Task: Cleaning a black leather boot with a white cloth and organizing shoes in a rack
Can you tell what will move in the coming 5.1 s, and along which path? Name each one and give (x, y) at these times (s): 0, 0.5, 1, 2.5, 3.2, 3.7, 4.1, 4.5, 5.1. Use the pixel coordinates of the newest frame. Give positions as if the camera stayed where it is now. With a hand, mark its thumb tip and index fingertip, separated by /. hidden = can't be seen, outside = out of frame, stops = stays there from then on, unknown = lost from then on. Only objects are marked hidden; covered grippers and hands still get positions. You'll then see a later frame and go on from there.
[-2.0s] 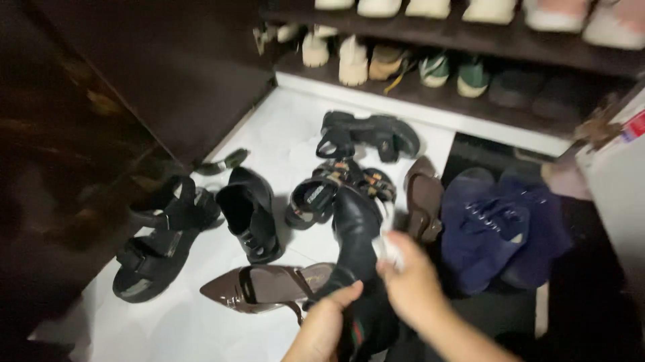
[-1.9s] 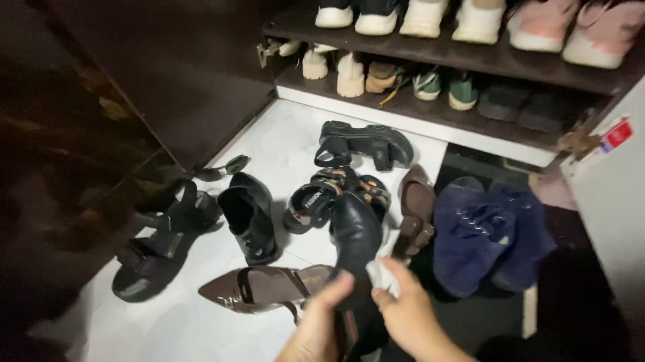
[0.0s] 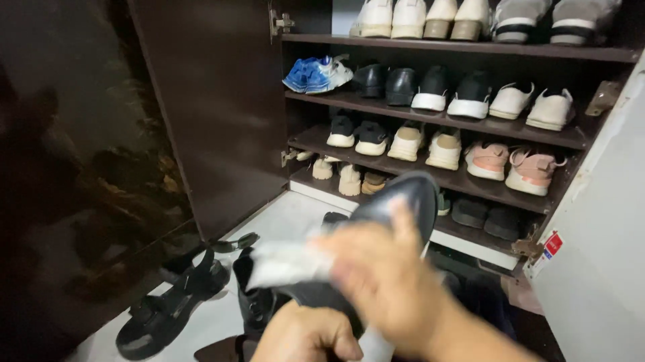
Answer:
black leather ankle boot with red-green stripe: hidden (352, 205) (333, 227) hidden (373, 270) (425, 256) (363, 267) (345, 271) (341, 261)
white cloth: (292, 263) (302, 230) (402, 129) (371, 197) (500, 338) (537, 349) (489, 304) (478, 287) (291, 256)
right hand: (344, 262)/(321, 241) (335, 297)/(326, 248) (381, 215)/(402, 159) (384, 216)/(385, 209) (462, 287)/(434, 270) (514, 263)/(471, 268) (465, 234)/(429, 271) (467, 231)/(442, 252) (308, 347)/(286, 305)

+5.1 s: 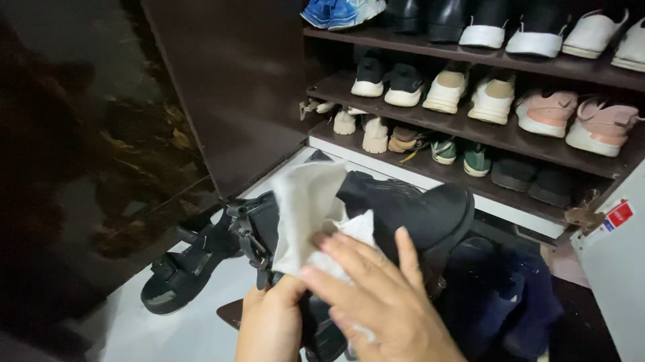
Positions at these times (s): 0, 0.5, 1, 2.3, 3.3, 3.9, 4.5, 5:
black leather ankle boot with red-green stripe: (368, 221) (334, 267) (319, 271) (372, 322) (357, 314) (364, 298) (367, 325) (399, 275)
white cloth: (314, 216) (425, 215) (354, 196) (385, 206) (336, 250) (371, 232) (375, 251) (338, 264)
left hand: (301, 267)/(310, 260) (296, 279)/(300, 281) (304, 268)/(310, 257) (341, 342)/(328, 308) (357, 339)/(344, 272) (372, 329)/(342, 269) (388, 335)/(339, 254) (365, 308)/(330, 240)
right hand: (334, 313)/(310, 269) (432, 232)/(422, 211) (355, 280)/(356, 232) (412, 195)/(386, 188) (360, 280)/(357, 262) (383, 278)/(376, 261) (360, 277)/(361, 286) (359, 311)/(347, 287)

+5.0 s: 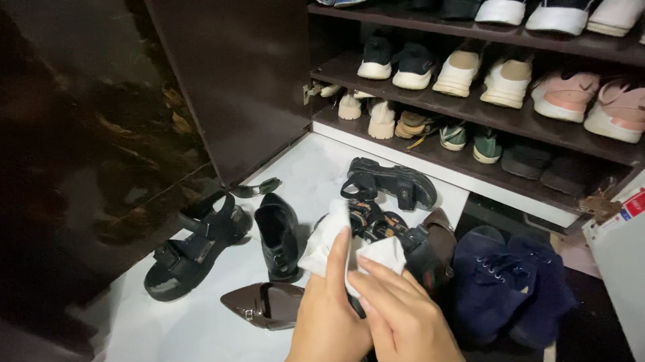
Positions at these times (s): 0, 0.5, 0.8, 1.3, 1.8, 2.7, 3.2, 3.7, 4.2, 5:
black leather ankle boot with red-green stripe: (411, 263) (394, 250) (352, 268) (355, 266) (357, 301) (367, 316) (361, 323) (427, 275) (410, 298) (366, 309)
white cloth: (348, 251) (368, 264) (385, 285) (377, 270) (335, 238) (340, 262) (336, 264) (344, 245) (449, 208) (417, 260)
left hand: (375, 297)/(339, 227) (374, 313)/(332, 218) (360, 310)/(320, 215) (366, 283)/(329, 242) (365, 301)/(344, 253) (385, 340)/(344, 253) (386, 344)/(340, 243) (375, 320)/(336, 237) (380, 333)/(348, 237) (363, 352)/(323, 328)
right hand: (370, 299)/(357, 275) (387, 314)/(380, 292) (387, 339)/(382, 322) (378, 312)/(381, 290) (372, 268)/(353, 247) (359, 271)/(366, 280) (373, 290)/(374, 296) (355, 276)/(350, 257) (477, 209)/(471, 199) (439, 239)/(424, 235)

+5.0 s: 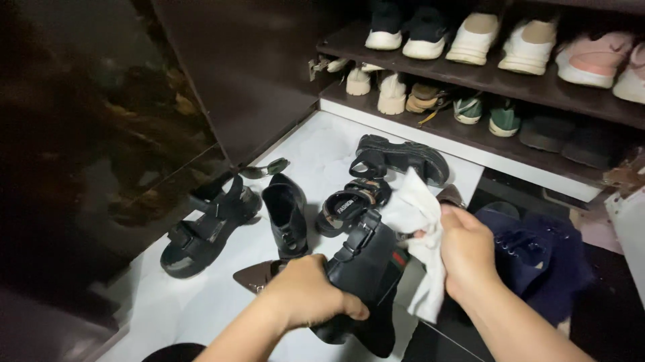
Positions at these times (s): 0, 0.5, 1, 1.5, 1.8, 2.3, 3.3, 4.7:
black leather ankle boot with red-green stripe: (365, 277) (321, 260) (367, 187) (323, 199) (324, 196) (357, 236) (347, 233) (328, 169)
white cloth: (418, 231) (367, 231) (311, 186) (370, 132) (392, 139) (492, 310) (394, 140) (382, 249)
left hand: (360, 315)/(324, 295) (332, 255)/(334, 264) (313, 230)/(328, 222) (313, 221)/(330, 218) (306, 222)/(325, 215) (290, 225)/(312, 223) (301, 199)/(371, 221) (313, 168)/(336, 167)
right hand: (441, 210)/(425, 206) (392, 251)/(397, 234) (337, 262)/(328, 208) (383, 205)/(392, 160) (390, 184)/(403, 154) (411, 240)/(364, 222) (379, 142)/(370, 133) (326, 189)/(318, 171)

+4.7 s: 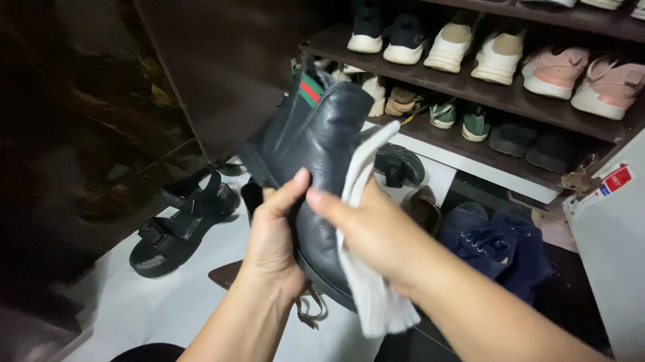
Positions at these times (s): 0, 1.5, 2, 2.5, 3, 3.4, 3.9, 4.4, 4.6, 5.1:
black leather ankle boot with red-green stripe: (314, 171) (309, 180) (345, 229) (356, 259) (340, 239) (308, 246) (281, 121) (307, 126) (315, 172) (316, 129)
white cloth: (368, 251) (364, 221) (400, 115) (419, 165) (372, 105) (309, 164) (275, 244) (345, 171) (358, 150) (328, 257)
left hand: (300, 169)/(323, 170) (251, 169)/(300, 172) (299, 212)/(379, 242) (328, 256)/(346, 233) (335, 233)/(292, 220) (288, 190)/(312, 186) (243, 150)/(305, 164) (272, 175)/(307, 163) (283, 176)/(303, 167) (249, 136)/(253, 146)
right hand: (313, 191)/(304, 173) (320, 287)/(339, 215) (399, 145)/(342, 130) (404, 114)/(382, 137) (399, 58)/(388, 95) (345, 151)/(302, 139) (304, 233)/(307, 235) (349, 133)/(374, 101) (373, 107)/(358, 104) (333, 220)/(309, 210)

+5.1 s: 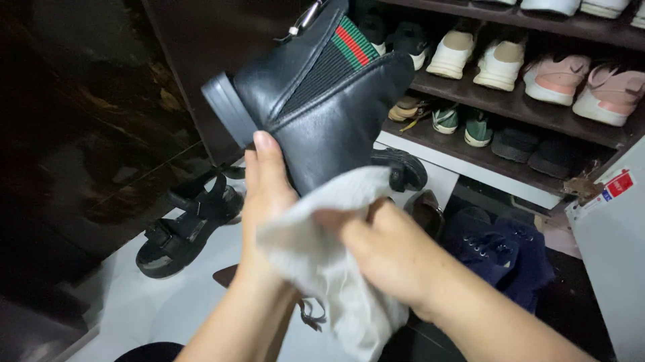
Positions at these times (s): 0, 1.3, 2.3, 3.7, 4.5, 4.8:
black leather ankle boot with red-green stripe: (322, 131) (328, 187) (318, 135) (315, 134) (311, 154) (303, 162)
white cloth: (333, 256) (353, 176) (333, 214) (342, 203) (356, 212) (366, 200)
left hand: (258, 136)/(260, 147) (296, 176)/(317, 175) (298, 165)/(300, 162) (330, 185)/(290, 158) (313, 180)/(281, 159) (314, 183)/(279, 164)
right hand: (339, 220)/(314, 210) (362, 133)/(333, 151) (341, 167)/(317, 169) (357, 155)/(337, 159) (361, 172)/(357, 162) (367, 160)/(364, 155)

